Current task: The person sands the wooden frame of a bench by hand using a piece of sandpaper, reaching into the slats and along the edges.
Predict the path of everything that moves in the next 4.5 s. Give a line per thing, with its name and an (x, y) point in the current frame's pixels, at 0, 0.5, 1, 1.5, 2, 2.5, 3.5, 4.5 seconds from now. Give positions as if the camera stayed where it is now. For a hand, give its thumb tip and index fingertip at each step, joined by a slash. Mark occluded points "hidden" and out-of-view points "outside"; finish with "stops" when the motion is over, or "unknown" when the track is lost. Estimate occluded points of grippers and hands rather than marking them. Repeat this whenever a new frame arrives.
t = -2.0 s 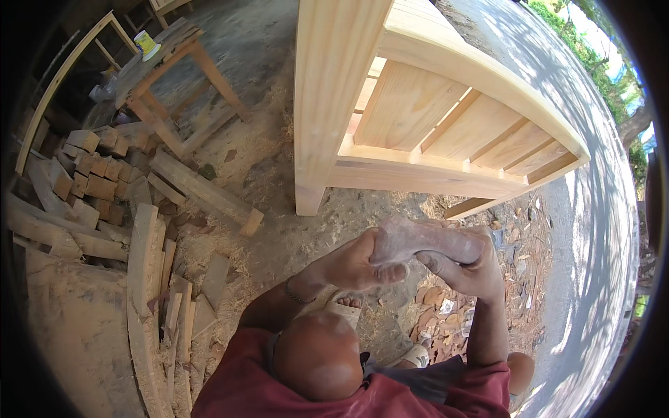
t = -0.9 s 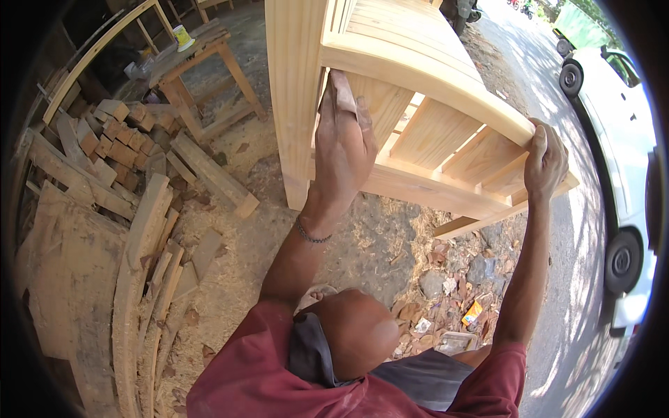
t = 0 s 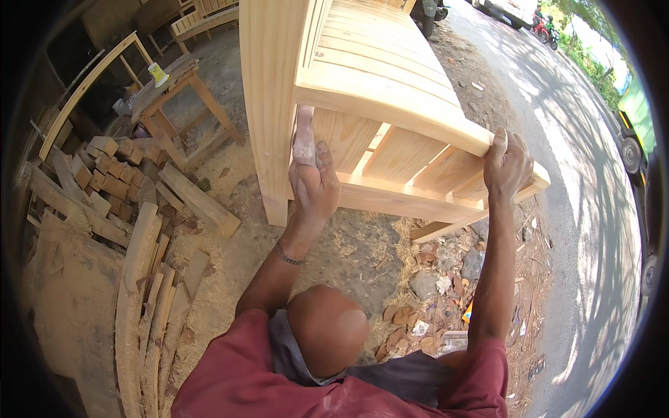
worn pinkish sandpaper: (304, 138) (293, 128) (288, 144) (294, 127) (310, 116) (311, 105) (270, 128) (318, 161)
left hand: (321, 140)/(309, 108) (313, 133)/(302, 111) (310, 127)/(300, 97) (312, 143)/(303, 115) (320, 130)/(316, 104) (322, 125)/(318, 99) (276, 125)/(274, 105) (338, 201)/(335, 168)
right hand: (499, 128)/(497, 141) (491, 114)/(490, 125) (496, 107)/(497, 127) (495, 111)/(495, 131) (500, 124)/(497, 139) (507, 117)/(501, 136) (482, 76)/(485, 99) (474, 73)/(479, 98)

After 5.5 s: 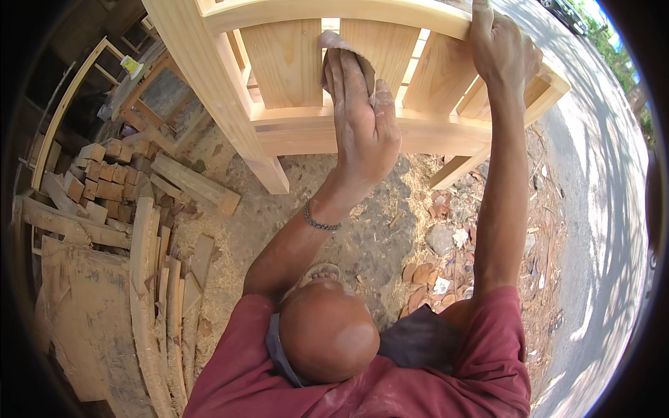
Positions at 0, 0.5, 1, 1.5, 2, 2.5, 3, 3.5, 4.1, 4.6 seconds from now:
worn pinkish sandpaper: (343, 50) (345, 36) (337, 68) (332, 85) (323, 65) (309, 44) (324, 72) (323, 66) (327, 64) (332, 52)
left hand: (377, 80)/(349, 44) (370, 63)/(345, 40) (360, 78)/(348, 46) (361, 71)/(342, 39) (343, 74)/(333, 49) (339, 65)/(332, 60) (344, 99)/(328, 85) (345, 94)/(331, 71) (343, 90)/(332, 68) (351, 52)/(339, 32)
right hand: outside/(490, 20) outside/(494, 23) outside/(495, 31) outside/(486, 32) (465, 3)/(472, 24) (470, 12)/(475, 32) outside/(483, 13) outside/(477, 23) outside/(472, 15) outside/(481, 17)

